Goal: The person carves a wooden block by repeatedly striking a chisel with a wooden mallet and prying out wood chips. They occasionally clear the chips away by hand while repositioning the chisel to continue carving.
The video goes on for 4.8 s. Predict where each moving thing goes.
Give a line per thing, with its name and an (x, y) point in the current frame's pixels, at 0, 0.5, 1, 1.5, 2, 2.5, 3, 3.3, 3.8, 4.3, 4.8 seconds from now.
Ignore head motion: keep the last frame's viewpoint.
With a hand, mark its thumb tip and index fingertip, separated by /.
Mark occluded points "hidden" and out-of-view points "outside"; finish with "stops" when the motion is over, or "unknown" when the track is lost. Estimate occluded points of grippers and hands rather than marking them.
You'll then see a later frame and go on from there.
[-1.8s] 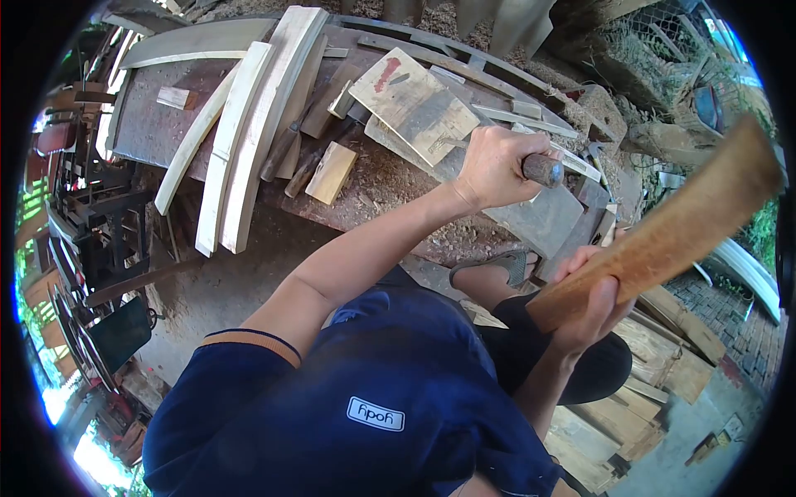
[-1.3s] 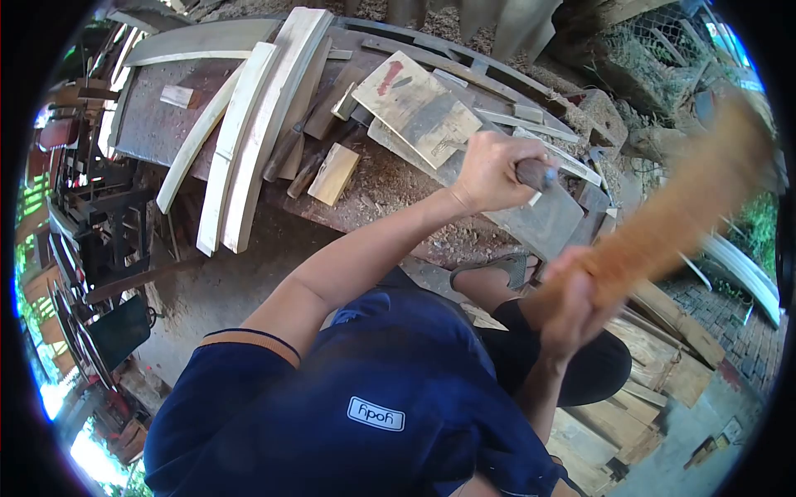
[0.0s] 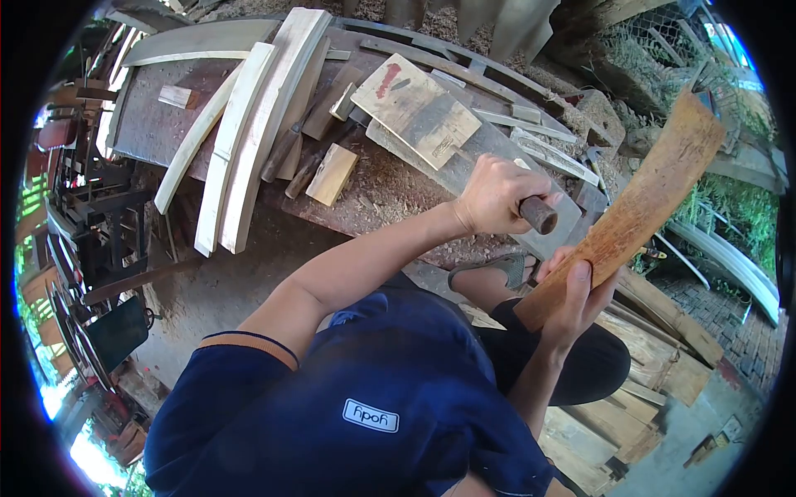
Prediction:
long wooden mallet: (634, 209) (626, 212) (575, 175) (575, 188) (569, 204) (569, 199) (610, 198) (621, 213) (614, 207) (614, 203) (648, 199)
wooden-handled chisel: (510, 194) (512, 179) (508, 164) (488, 135) (341, 92) (357, 83) (487, 110) (524, 172) (522, 170) (522, 169) (518, 163)
left hand: (546, 203)/(541, 198) (553, 184)/(537, 183) (548, 174)/(537, 168) (531, 129)/(519, 143) (375, 73)/(353, 59) (386, 76)/(371, 72) (526, 112)/(518, 108) (556, 187)/(550, 173) (549, 184)/(553, 168) (550, 184)/(552, 168) (548, 176)/(543, 162)
right hand: (580, 263)/(599, 233) (581, 261)/(590, 233) (565, 245)/(590, 226) (537, 245)/(560, 227) (537, 258)/(557, 244) (536, 253)/(554, 241) (572, 242)/(580, 227) (589, 249)/(594, 229) (577, 248)/(583, 232) (578, 247)/(587, 227) (601, 258)/(611, 225)

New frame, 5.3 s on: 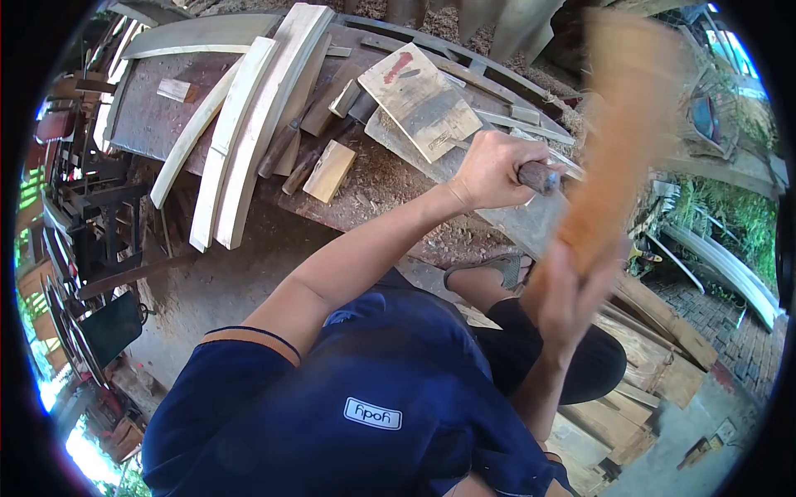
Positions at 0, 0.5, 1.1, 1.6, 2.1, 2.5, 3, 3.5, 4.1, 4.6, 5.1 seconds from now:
long wooden mallet: (609, 168) (587, 188) (594, 197) (608, 204) (606, 200) (604, 197) (577, 170) (569, 173) (591, 197) (604, 207) (607, 202)
wooden-handled chisel: (510, 166) (443, 74) (492, 116) (522, 165) (520, 164) (517, 162) (511, 157) (502, 140) (464, 94) (510, 166) (514, 175)
left hand: (531, 183)/(548, 166) (487, 40)/(466, 72) (540, 107)/(519, 118) (547, 183)/(553, 162) (543, 183)/(549, 164) (542, 180)/(547, 162) (542, 173)/(552, 155) (536, 148)/(532, 136) (513, 70)/(491, 101) (536, 187)/(542, 167) (538, 196)/(548, 178)
right hand: (560, 239)/(593, 215) (544, 248)/(564, 229) (557, 250)/(570, 233) (575, 246)/(579, 233) unknown

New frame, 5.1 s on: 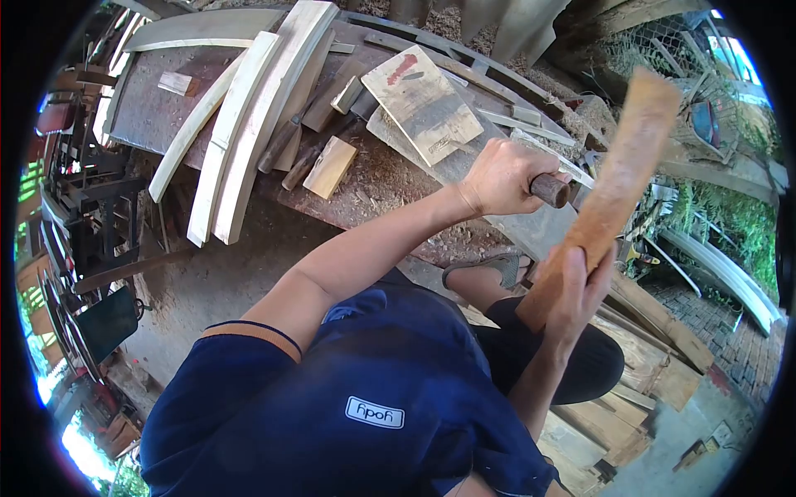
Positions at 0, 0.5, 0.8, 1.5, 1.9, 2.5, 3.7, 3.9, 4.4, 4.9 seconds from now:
long wooden mallet: (609, 201) (660, 224) (576, 188) (585, 205) (587, 206) (581, 203) (563, 52) (513, 71) (539, 124) (561, 194)
wooden-handled chisel: (517, 174) (507, 172) (482, 123) (452, 88) (457, 76) (426, 68) (450, 93) (447, 101) (409, 90) (421, 70)
left hand: (541, 194)/(551, 177) (535, 191)/(547, 174) (520, 112)/(519, 124) (492, 65)/(480, 70) (498, 53)/(477, 46) (445, 25)/(433, 39) (486, 79)/(457, 68) (484, 89)/(442, 60) (413, 52)/(398, 45) (428, 18)/(418, 26)
right hand: (572, 250)/(583, 229) (585, 272)/(602, 245) (538, 241)/(561, 225) (548, 253)/(564, 238) (557, 250)/(568, 240) (552, 246)/(564, 235) (550, 111)/(588, 75) (521, 134)/(560, 92) (520, 191)/(546, 172) (543, 234)/(550, 222)

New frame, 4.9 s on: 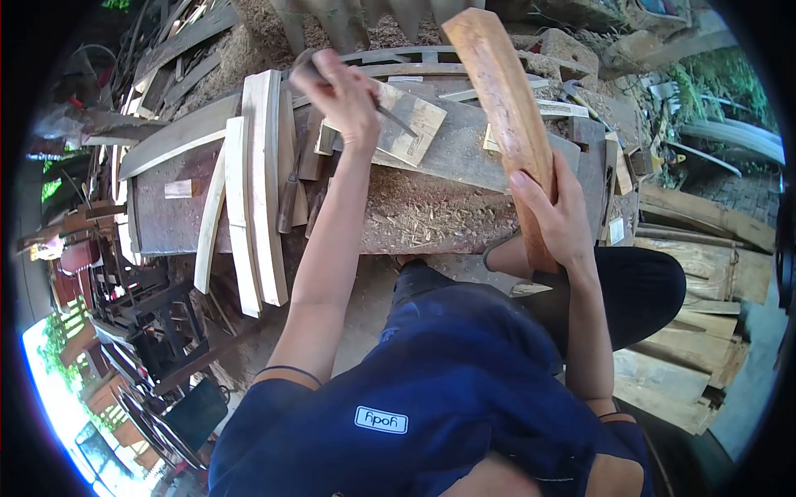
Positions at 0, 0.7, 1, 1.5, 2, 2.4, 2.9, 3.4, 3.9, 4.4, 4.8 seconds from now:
long wooden mallet: (519, 130) (582, 131) (603, 135) (593, 117) (574, 89) (519, 115) (528, 122) (531, 106) (529, 103) (528, 116) (628, 139)
wooden-handled chisel: (346, 93) (477, 138) (491, 150) (481, 138) (470, 138) (362, 92) (411, 95) (481, 134) (433, 109) (382, 98) (456, 126)
left hand: (322, 52)/(326, 61) (518, 140)/(508, 133) (518, 160)/(516, 143) (519, 139)/(503, 133) (500, 146)/(503, 126) (383, 53)/(382, 77) (444, 58)/(437, 84) (510, 135)/(507, 120) (473, 86)/(457, 92) (406, 60)/(404, 89) (488, 125)/(487, 107)
right hand: (515, 176)/(528, 163) (575, 164)/(573, 156) (594, 167)/(588, 153) (570, 168)/(570, 149) (548, 185)/(566, 148) (510, 180)/(533, 158) (520, 185)/(539, 166) (556, 167)/(567, 139) (518, 163)/(535, 144) (515, 185)/(532, 157) (582, 214)/(574, 143)

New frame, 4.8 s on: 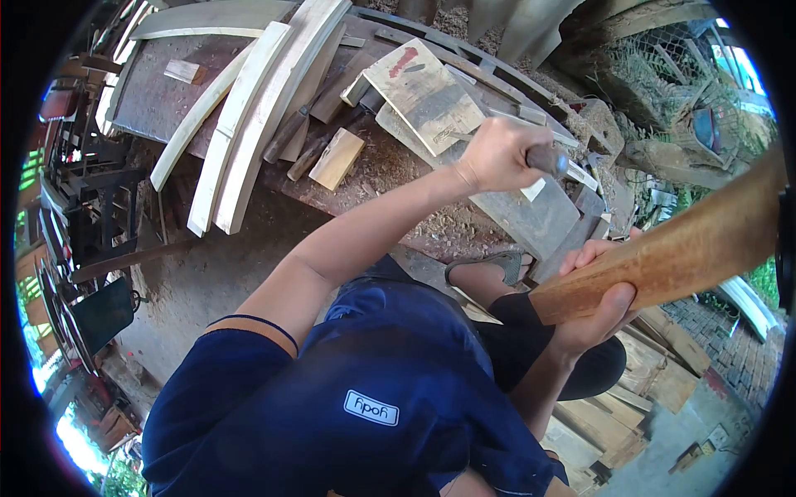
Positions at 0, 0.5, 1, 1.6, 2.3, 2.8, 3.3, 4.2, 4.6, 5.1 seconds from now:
long wooden mallet: (672, 255) (587, 178) (592, 185) (650, 221) (582, 179) (598, 194) (638, 215) (595, 197) (593, 189) (622, 205)
wooden-handled chisel: (514, 149) (516, 165) (452, 70) (516, 156) (483, 105) (482, 105) (539, 169) (344, 97) (354, 98) (516, 128)
left hand: (542, 165)/(551, 151) (541, 182)/(544, 168) (499, 50)/(479, 71) (539, 176)/(541, 162) (528, 98)/(509, 112) (521, 83)/(502, 106) (562, 179)/(565, 167) (380, 85)/(357, 77) (382, 88)/(367, 93) (546, 137)/(551, 118)
right hand: (617, 292)/(625, 230) (559, 231)/(576, 217) (556, 233)/(573, 212) (581, 266)/(605, 223) (550, 231)/(565, 213) (560, 240)/(570, 225) (581, 251)/(608, 232) (561, 239)/(574, 221) (557, 234)/(571, 217) (587, 240)/(592, 218)

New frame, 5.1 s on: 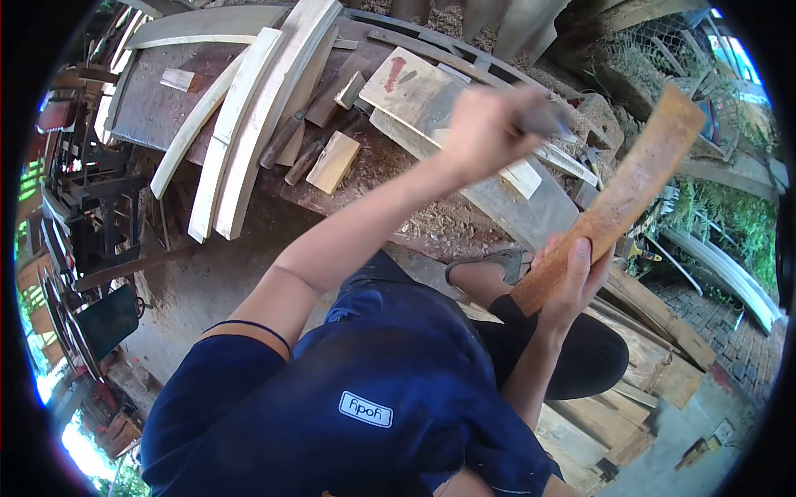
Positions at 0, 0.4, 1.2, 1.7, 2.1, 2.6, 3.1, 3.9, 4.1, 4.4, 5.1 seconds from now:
long wooden mallet: (619, 201) (629, 221) (648, 210) (589, 174) (596, 199) (676, 262) (591, 177) (633, 210) (655, 224) (654, 221) (587, 195)
wooden-handled chisel: (507, 125) (535, 157) (531, 153) (514, 133) (487, 90) (528, 153) (519, 149) (503, 127) (525, 162) (519, 159) (474, 97)
left hand: (538, 134)/(543, 114) (556, 171)/(562, 153) (551, 167)/(552, 152) (556, 140)/(538, 137) (532, 66)/(504, 93) (549, 165)/(551, 154) (543, 154)/(545, 149) (551, 125)/(538, 126) (550, 176)/(551, 164) (543, 172)/(548, 160) (521, 75)/(497, 99)
right hand: (583, 238)/(589, 215) (599, 249)/(599, 225) (589, 248)/(611, 229) (551, 226)/(579, 205) (562, 239)/(571, 225) (635, 278)/(639, 239) (560, 225)/(580, 207) (587, 250)/(596, 223) (590, 251)/(610, 215) (586, 257)/(591, 233) (549, 243)/(565, 224)

